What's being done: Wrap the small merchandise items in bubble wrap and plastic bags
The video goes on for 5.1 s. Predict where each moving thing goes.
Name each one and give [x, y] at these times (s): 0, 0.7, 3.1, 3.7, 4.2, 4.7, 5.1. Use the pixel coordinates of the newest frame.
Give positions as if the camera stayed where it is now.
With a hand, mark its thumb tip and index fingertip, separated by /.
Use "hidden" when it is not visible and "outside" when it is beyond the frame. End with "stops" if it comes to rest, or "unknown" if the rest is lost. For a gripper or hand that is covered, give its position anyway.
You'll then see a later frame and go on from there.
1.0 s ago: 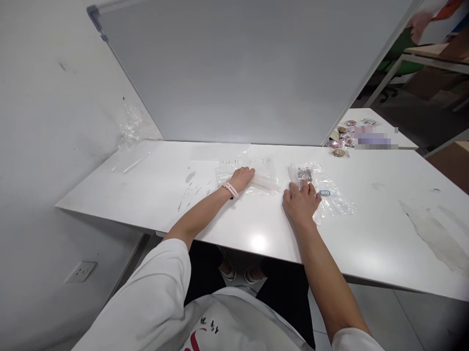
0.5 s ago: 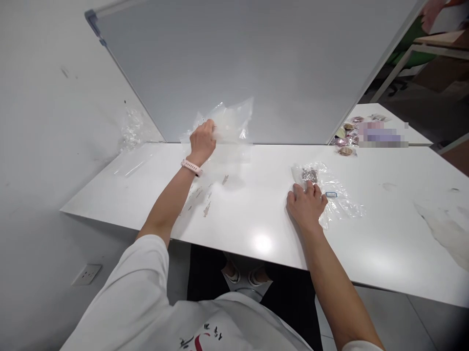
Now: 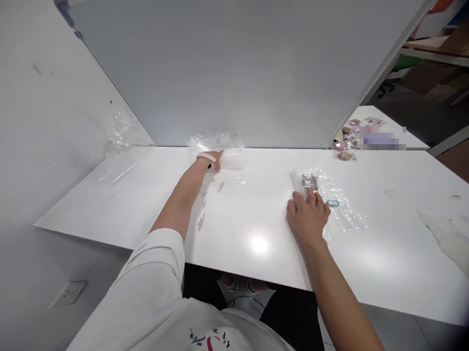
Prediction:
clear plastic bag: [218, 148] [218, 196] hidden [118, 139] [121, 138] [121, 138] hidden
left hand: [217, 172]/[223, 152] [212, 196]/[218, 194] unknown
right hand: [294, 201]/[294, 194] [285, 200]/[289, 189] [173, 203]/[168, 205] stops

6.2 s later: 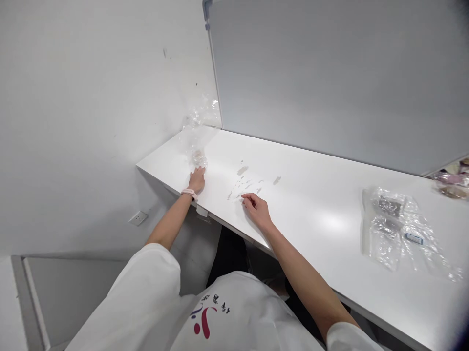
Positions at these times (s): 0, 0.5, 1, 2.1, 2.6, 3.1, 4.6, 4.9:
clear plastic bag with blue label: [405, 232] [405, 232] [405, 232] [391, 233] [370, 235] [346, 233] [331, 228] [322, 227]
square brown packaged trinket: [390, 206] [390, 206] [390, 206] [357, 203] [345, 205] [345, 205] [353, 182] [351, 183]
round silvery badge: [387, 226] [387, 226] [387, 226] [387, 226] [387, 226] [387, 226] [351, 174] [344, 170]
large clear plastic wrap: [197, 153] [284, 182] [337, 208] [312, 169] stops
gold packaged trinket: [198, 158] [281, 186] [335, 196] [298, 172] stops
left hand: [204, 176]/[206, 169] [266, 220]/[278, 209] [334, 193]/[337, 192] [325, 195]/[334, 190] [323, 196]/[325, 193] unknown
right hand: [247, 200]/[242, 199] [273, 227]/[266, 223] [434, 243]/[419, 230] [357, 226]/[360, 219] [377, 238]/[355, 239] [311, 232]/[301, 220] [346, 180]/[348, 170] [345, 185]/[349, 175]

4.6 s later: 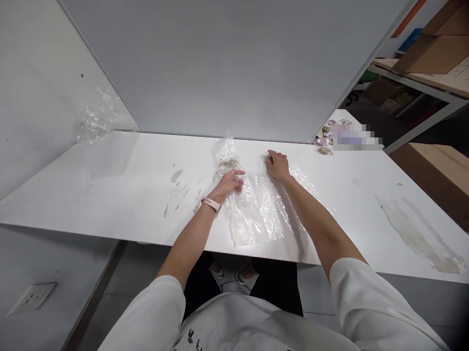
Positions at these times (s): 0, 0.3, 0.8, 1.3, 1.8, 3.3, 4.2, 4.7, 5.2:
clear plastic bag with blue label: [267, 207] [261, 209] [264, 218] [260, 233] [239, 229] [113, 196] stops
square brown packaged trinket: [271, 162] [267, 164] [267, 164] [267, 164] [267, 164] [264, 157] [331, 146] [322, 153] [322, 153]
round silvery badge: [268, 156] [260, 154] [260, 154] [260, 154] [260, 154] [264, 149] [326, 137] hidden hidden
large clear plastic wrap: [226, 158] [226, 158] [226, 158] [226, 158] [226, 158] [234, 177] [260, 193] [259, 191] [256, 194]
gold packaged trinket: [228, 165] [228, 165] [228, 165] [228, 165] [228, 165] hidden hidden hidden [260, 182]
left hand: [241, 187]/[245, 175] [237, 186]/[245, 177] [240, 178]/[244, 165] [266, 196]/[273, 179] [267, 201]/[273, 183] [241, 175]/[240, 163] [264, 194]/[272, 182] [263, 192]/[270, 181] [249, 184]/[251, 173]
right hand: [268, 161]/[267, 153] [267, 166]/[267, 157] [302, 209]/[311, 200] [280, 206]/[278, 200] [288, 187]/[286, 184] [257, 159]/[254, 154] [325, 138]/[337, 138] [333, 142]/[337, 139] [273, 187]/[271, 180]

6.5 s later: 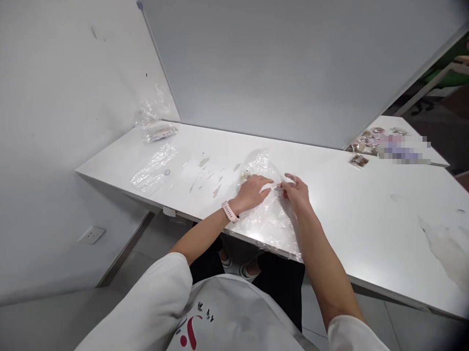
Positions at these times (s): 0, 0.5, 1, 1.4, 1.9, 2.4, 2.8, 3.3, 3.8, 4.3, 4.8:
large clear plastic wrap: [265, 205] [279, 198] [277, 199] [268, 196] [266, 197] [275, 203] [275, 206] [267, 201] [263, 204] [260, 204] [260, 202]
left hand: [271, 189]/[276, 185] [264, 191]/[263, 176] [262, 189]/[264, 177] [247, 170]/[247, 165] [258, 192]/[252, 183] [245, 187]/[242, 192] [260, 198]/[262, 194] [216, 183]/[217, 184] [247, 201]/[246, 168] [239, 197]/[238, 171] [238, 196]/[238, 170]
right hand: [281, 182]/[285, 176] [300, 180]/[294, 177] [274, 191]/[272, 185] [247, 188]/[239, 183] [252, 187]/[262, 172] [264, 201]/[265, 188] [272, 204]/[267, 193] [273, 205]/[268, 194] [272, 206]/[267, 194] [240, 199]/[248, 173] [249, 197]/[243, 190]

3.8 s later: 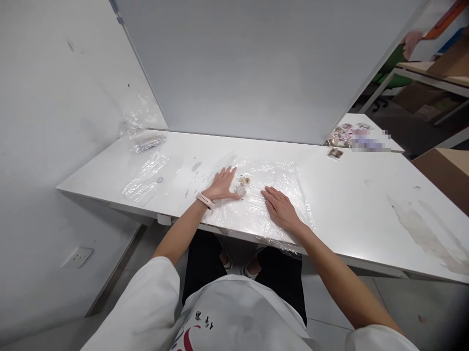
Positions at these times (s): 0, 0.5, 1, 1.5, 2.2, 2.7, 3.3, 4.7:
gold packaged trinket: [245, 180] [245, 180] [245, 180] [245, 180] [222, 176] [315, 163] [335, 146] hidden
round pale packaged badge: [241, 191] [234, 192] [234, 191] [239, 178] [228, 178] [314, 167] [338, 146] hidden
left hand: [242, 200]/[239, 169] [235, 197]/[231, 173] [234, 196]/[231, 172] [233, 196]/[232, 175] [232, 196]/[223, 167] [231, 191]/[229, 175] [230, 189]/[230, 175] [229, 188]/[233, 172]
right hand: [266, 201]/[260, 191] [236, 198]/[241, 174] [244, 196]/[238, 190] [246, 186]/[243, 174] [231, 186]/[228, 175] [320, 155]/[328, 153] [326, 153]/[354, 146] [334, 129]/[329, 132]

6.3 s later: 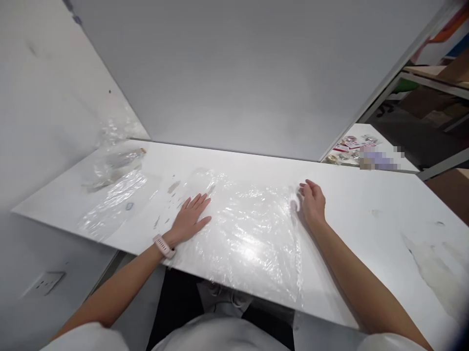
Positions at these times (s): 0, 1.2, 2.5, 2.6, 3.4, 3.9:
clear plastic bag with blue label: [114, 205] [114, 205] [119, 195] [109, 188] [121, 121] [119, 129]
large clear plastic wrap: [238, 237] [185, 246] [107, 215] [100, 211] [116, 125] [110, 133]
left hand: [210, 217]/[211, 199] [169, 241]/[181, 231] [97, 215]/[103, 210] [84, 214]/[90, 208] [133, 117]/[115, 111] [131, 167]/[128, 158]
right hand: [306, 185]/[306, 180] [167, 259]/[161, 245] [134, 209]/[136, 203] [135, 208]/[137, 202] [127, 202]/[122, 207] [125, 196]/[125, 193]

